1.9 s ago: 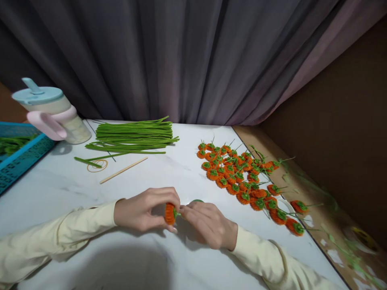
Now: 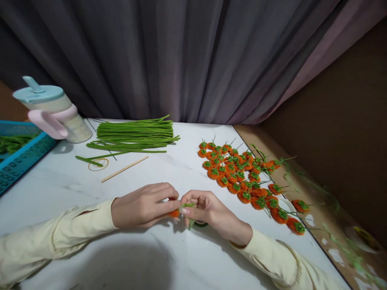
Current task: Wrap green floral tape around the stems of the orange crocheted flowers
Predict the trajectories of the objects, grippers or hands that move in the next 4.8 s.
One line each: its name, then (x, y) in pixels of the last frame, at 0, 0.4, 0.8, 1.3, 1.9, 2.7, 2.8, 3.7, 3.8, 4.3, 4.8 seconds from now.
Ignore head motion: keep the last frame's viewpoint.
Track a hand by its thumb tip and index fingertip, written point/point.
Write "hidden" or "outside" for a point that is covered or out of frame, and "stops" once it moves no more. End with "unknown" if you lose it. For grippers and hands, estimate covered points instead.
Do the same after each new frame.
orange crocheted flower with green stem: (174, 213) (173, 210) (173, 209) (171, 211) (171, 209) (173, 200) (173, 202) (174, 205) (174, 207) (173, 215) (173, 209)
left hand: (174, 211)/(180, 209) (174, 210)/(180, 209) (180, 216)/(176, 216) (180, 214)/(176, 214) (180, 204)/(172, 212) (180, 198)/(176, 202) (178, 201)/(177, 204) (177, 206)/(180, 203) (174, 203)/(182, 204) (169, 208)/(182, 210) (168, 202)/(178, 203)
right hand: (180, 210)/(181, 209) (180, 210)/(181, 209) (182, 210)/(183, 214) (188, 219)/(181, 218) (191, 220)/(180, 209) (182, 203)/(182, 203) (181, 204)/(184, 198) (186, 206)/(182, 205) (185, 206)/(183, 205) (182, 212)/(184, 214) (182, 207)/(182, 209)

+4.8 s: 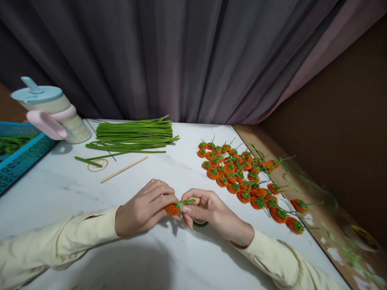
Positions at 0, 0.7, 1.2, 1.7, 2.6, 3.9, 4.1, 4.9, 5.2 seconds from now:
green floral tape roll: (200, 222) (200, 214) (199, 211) (198, 208) hidden (198, 222) (202, 219) (201, 220) (199, 221)
left hand: (168, 202)/(178, 204) (179, 211)/(179, 213) (182, 216)/(179, 218) (184, 218)/(178, 218) (184, 197)/(178, 211) (184, 200)/(177, 209) (178, 226)/(184, 205) (174, 214)/(179, 212) (177, 213)/(179, 209)
right hand: (182, 208)/(182, 210) (178, 217)/(187, 218) (199, 220)/(188, 224) (188, 226)/(186, 223) (190, 217)/(184, 222) (184, 209)/(183, 213) (183, 206)/(182, 215) (182, 207)/(182, 216) (186, 204)/(184, 210)

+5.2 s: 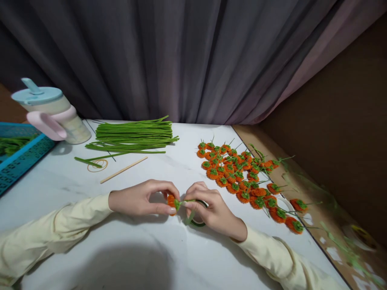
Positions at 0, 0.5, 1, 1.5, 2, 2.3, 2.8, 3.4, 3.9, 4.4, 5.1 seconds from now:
orange crocheted flower with green stem: (172, 204) (172, 210) (169, 210) (179, 205) (172, 208) (173, 212) (173, 209) (172, 207) (171, 205) (170, 208) (169, 208)
green floral tape roll: (198, 218) hidden hidden hidden (199, 217) (199, 217) (200, 219) (199, 217) (198, 217) (196, 215) (197, 208)
left hand: (176, 211)/(178, 206) (169, 205)/(179, 209) (173, 210)/(176, 214) (169, 213)/(178, 210) (164, 201)/(180, 205) (171, 207)/(179, 206) (164, 202)/(180, 205) (167, 201)/(179, 203) (164, 200)/(178, 205) (176, 219)/(174, 213) (175, 220)/(169, 216)
right hand: (185, 201)/(183, 208) (187, 206)/(183, 201) (192, 210)/(182, 209) (188, 205)/(185, 210) (180, 201)/(181, 209) (181, 202)/(180, 211) (181, 202)/(181, 213) (181, 202)/(181, 212) (177, 203)/(178, 210) (180, 210)/(180, 217) (190, 221)/(181, 213)

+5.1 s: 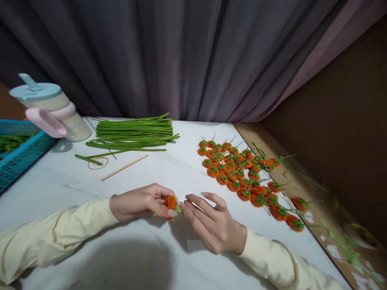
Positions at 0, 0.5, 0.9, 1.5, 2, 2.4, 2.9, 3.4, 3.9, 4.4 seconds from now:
orange crocheted flower with green stem: (172, 206) (171, 209) (174, 206) (172, 211) (173, 205) (170, 211) (171, 207) (164, 203) (161, 198) (160, 203)
green floral tape roll: (200, 206) (200, 201) (200, 215) (197, 216) (197, 219) (197, 221) (198, 218) (198, 216) (199, 213) hidden
left hand: (177, 218)/(171, 213) (177, 204)/(174, 212) (181, 195)/(184, 193) (179, 213)/(179, 213) (181, 200)/(179, 199) (175, 220)/(176, 219) (180, 201)/(172, 210) (170, 203)/(168, 206) (171, 196)/(166, 205) (171, 200)/(164, 210)
right hand: (193, 219)/(183, 211) (193, 222)/(182, 210) (184, 207)/(184, 217) (180, 210)/(180, 216) (183, 206)/(182, 216) (178, 218)/(176, 223) (186, 208)/(179, 206) (172, 205)/(172, 209) (171, 199)/(171, 206) unknown

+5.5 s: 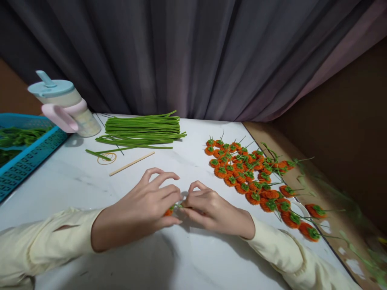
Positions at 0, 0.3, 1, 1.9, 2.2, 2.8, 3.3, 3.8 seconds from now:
orange crocheted flower with green stem: (170, 211) (178, 208) (164, 215) (166, 212) (164, 213) (175, 203) (174, 208) (163, 211)
left hand: (179, 210)/(178, 205) (171, 197)/(172, 212) (176, 203)/(165, 218) (176, 203)/(173, 219) (186, 204)/(174, 221) (177, 199)/(174, 209) (176, 202)/(171, 217) (177, 206)/(169, 215)
right hand: (182, 210)/(188, 219) (180, 212)/(180, 217) (189, 209)/(183, 217) (176, 210)/(175, 212) (179, 212)/(181, 214) (180, 206)/(179, 210) stops

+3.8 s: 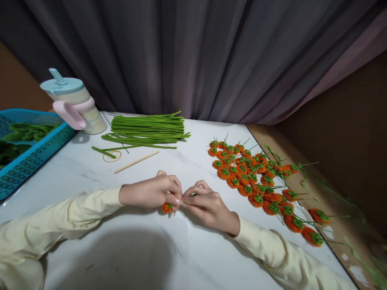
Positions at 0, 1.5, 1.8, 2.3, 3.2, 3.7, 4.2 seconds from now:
orange crocheted flower with green stem: (167, 208) (181, 195) (183, 195) (185, 188) (185, 189) (186, 189) (174, 208)
left hand: (181, 204)/(173, 212) (182, 194)/(180, 202) (182, 195)/(177, 205) (176, 181)/(178, 187) (182, 187)/(183, 193) (176, 185)/(183, 193) (186, 198)/(184, 209)
right hand: (185, 205)/(181, 209) (186, 197)/(183, 204) (189, 197)/(184, 202) (188, 191)/(184, 197) (189, 193)/(187, 198) (189, 193)/(184, 197) (199, 204)/(185, 205)

